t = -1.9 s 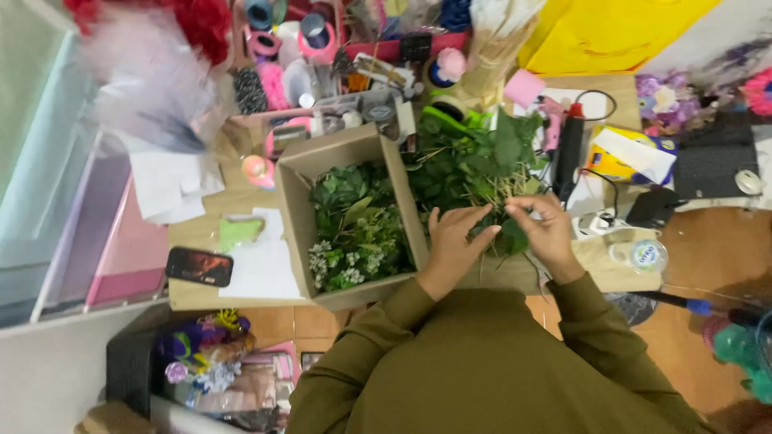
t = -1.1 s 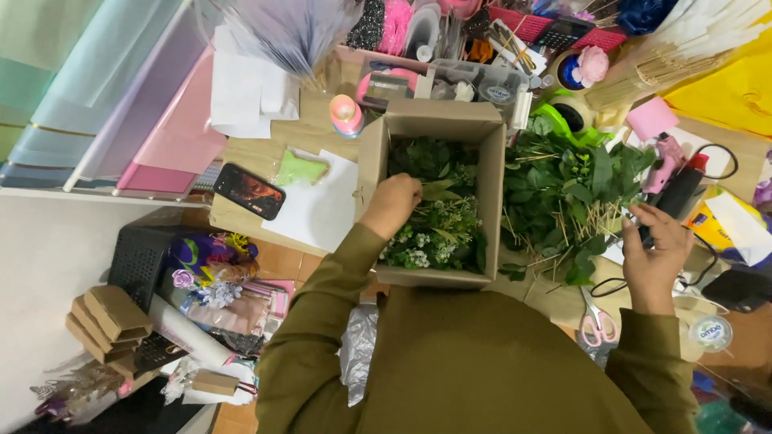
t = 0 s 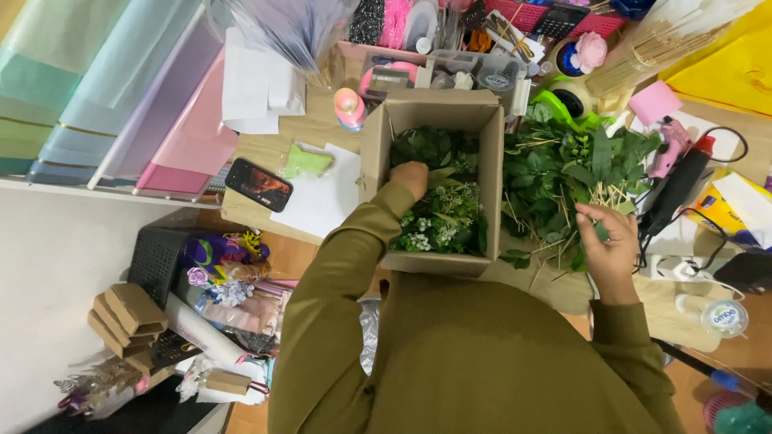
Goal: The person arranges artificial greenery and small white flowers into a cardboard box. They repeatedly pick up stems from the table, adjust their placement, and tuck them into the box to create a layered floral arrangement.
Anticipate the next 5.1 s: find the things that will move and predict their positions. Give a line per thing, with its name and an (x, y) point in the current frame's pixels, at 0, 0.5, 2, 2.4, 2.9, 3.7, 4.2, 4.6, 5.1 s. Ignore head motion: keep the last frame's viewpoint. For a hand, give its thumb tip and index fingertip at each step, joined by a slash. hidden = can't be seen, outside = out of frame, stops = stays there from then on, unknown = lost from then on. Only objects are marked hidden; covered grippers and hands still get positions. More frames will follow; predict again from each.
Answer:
dark green rose leaf sprig: hidden (415, 167) (619, 194) (655, 156) (589, 151) (594, 161) stops
bright green ivy leaf sprig: hidden hidden hidden hidden hidden hidden hidden (423, 136) (493, 144)
left hand: (411, 182)/(418, 189) (418, 134)/(416, 123) (560, 187)/(563, 191) (579, 230)/(577, 220) (530, 253)/(536, 235) (405, 167)/(416, 168) (403, 175)/(409, 183) (422, 134)/(426, 125) (493, 150)/(502, 142)
right hand: (579, 217)/(577, 209) (589, 229)/(586, 221) (609, 214)/(619, 210) (629, 193)/(642, 189) (594, 185)/(601, 168) (657, 169)/(665, 156) (626, 174)/(629, 168) (576, 178)/(575, 168) (508, 192)/(501, 183)

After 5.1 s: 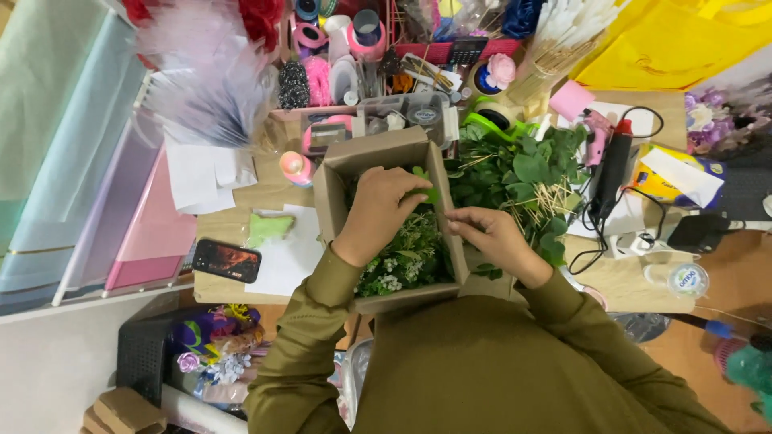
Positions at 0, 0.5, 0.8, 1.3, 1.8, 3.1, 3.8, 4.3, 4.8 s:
bright green ivy leaf sprig: (423, 188) (485, 191) (502, 173) (522, 168) (535, 171) (517, 170) (494, 160) (494, 160) hidden
long olive leaf sprig: (393, 214) (393, 214) (393, 214) (393, 214) (393, 214) (393, 214) (393, 214) (387, 219) (427, 183)
left hand: (424, 195)/(430, 185) (513, 211)/(513, 210) (530, 202)/(531, 203) (539, 205)/(541, 205) (551, 212)/(555, 220) (355, 226)/(358, 218) (327, 217)/(319, 201) stops
right hand: (451, 225)/(444, 217) (498, 223)/(499, 225) (525, 223)/(518, 226) (531, 223)/(527, 222) (542, 227)/(540, 226) (549, 194)/(549, 181) (395, 193)/(390, 189) (382, 204)/(385, 210) (427, 168)/(419, 165)

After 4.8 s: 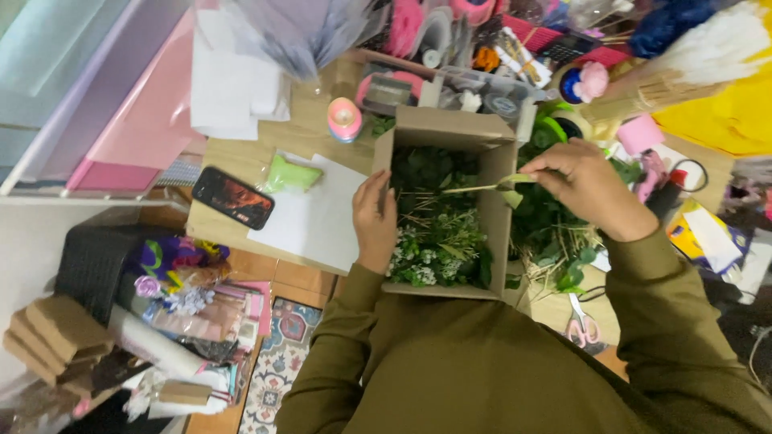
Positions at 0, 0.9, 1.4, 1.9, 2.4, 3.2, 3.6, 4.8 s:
long olive leaf sprig: (503, 188) (603, 187) (603, 187) (603, 187) (603, 187) hidden hidden hidden
small green leaf stem: hidden hidden hidden hidden (409, 180) (592, 202) hidden hidden
left hand: (389, 193)/(389, 173) (388, 190)/(388, 172) (383, 192)/(379, 177) (380, 194)/(375, 178) (384, 193)/(380, 177) (387, 190)/(386, 174) (385, 191)/(382, 176) (407, 199)/(397, 177)
right hand: (529, 179)/(522, 174) (601, 185)/(595, 176) (414, 189)/(414, 180) (389, 197)/(398, 195) (402, 181)/(407, 178) (603, 216)/(605, 208) (518, 185)/(516, 180) (525, 165)/(522, 161)

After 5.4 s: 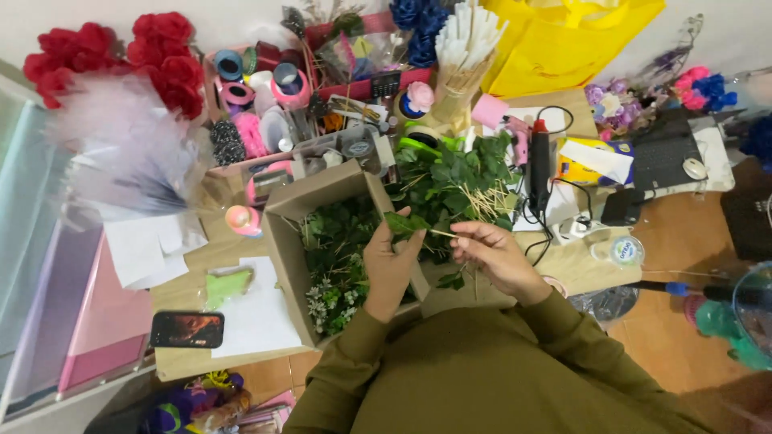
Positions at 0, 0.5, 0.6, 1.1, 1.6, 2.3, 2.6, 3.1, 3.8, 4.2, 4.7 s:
green leaf on wooden pick: (411, 225) (480, 197) (474, 197) hidden hidden hidden hidden hidden hidden hidden hidden
small green bud sprig: hidden hidden hidden hidden hidden hidden (357, 221) (452, 280) (438, 277) (455, 281) (441, 276)
left hand: (421, 232)/(407, 210) (423, 241)/(400, 217) (391, 246)/(374, 225) (277, 272)/(253, 263) (274, 264)/(264, 252) (267, 264)/(259, 253) (272, 260)/(264, 251) (282, 263)/(271, 251) (290, 258)/(280, 246) (293, 255)/(284, 243) (295, 255)/(285, 243)
right hand: (461, 241)/(453, 228) (504, 203)/(500, 200) (498, 202)/(498, 199) (511, 196)/(511, 183) (372, 238)/(361, 228) (376, 246)/(362, 230) (381, 236)/(374, 215) (467, 288)/(465, 285) (445, 296)/(444, 288) (465, 291)/(469, 287) (447, 292)/(446, 287)

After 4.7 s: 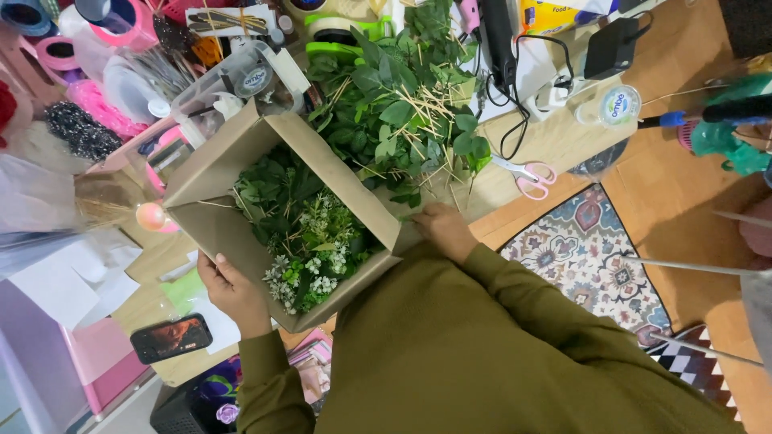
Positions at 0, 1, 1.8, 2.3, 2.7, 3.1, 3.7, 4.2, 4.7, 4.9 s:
pale green leaf stems: hidden hidden hidden hidden hidden hidden (253, 208) (328, 167) (384, 137) (421, 153)
left hand: (218, 257)/(201, 246) (212, 258)/(199, 248) (211, 259)/(196, 249) (222, 256)/(190, 251) (212, 269)/(181, 255) (202, 277)/(174, 263) (203, 272)/(156, 269) (306, 242)/(333, 232) (388, 213)/(390, 198) (417, 221)/(418, 215)
right hand: (418, 225)/(416, 219) (461, 220)/(466, 216) (460, 189)/(465, 183) (416, 154)/(412, 150) (270, 217)/(264, 220) (280, 199)/(284, 201) (222, 219)/(225, 213) (316, 219)/(305, 219) (392, 207)/(386, 191) (405, 206)/(402, 199)

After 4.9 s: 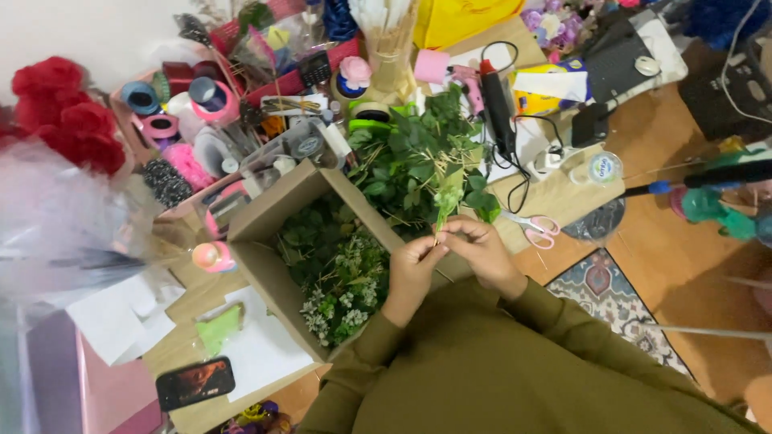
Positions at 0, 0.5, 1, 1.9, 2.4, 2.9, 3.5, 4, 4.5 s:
small green bud sprig: (421, 247) (421, 247) (421, 247) (423, 250) (457, 231) (446, 232) (434, 225) (464, 230) hidden
pale green leaf stems: (449, 194) (481, 193) (470, 224) (455, 239) (478, 228) (463, 221) (495, 202) (498, 183) hidden
left hand: (447, 247)/(447, 243) (310, 275)/(300, 262) (260, 300)/(245, 287) (331, 276)/(327, 268) (481, 252)/(466, 242) (461, 245)/(461, 247) (459, 236)/(459, 228) (473, 285)/(459, 257) (285, 284)/(244, 273)
right hand: (437, 234)/(435, 228) (490, 214)/(490, 213) (460, 257)/(461, 252) (451, 267)/(448, 261) (473, 256)/(471, 248) (472, 247)/(469, 242) (482, 205)/(486, 194) (484, 253)/(481, 249) (461, 254)/(452, 243)

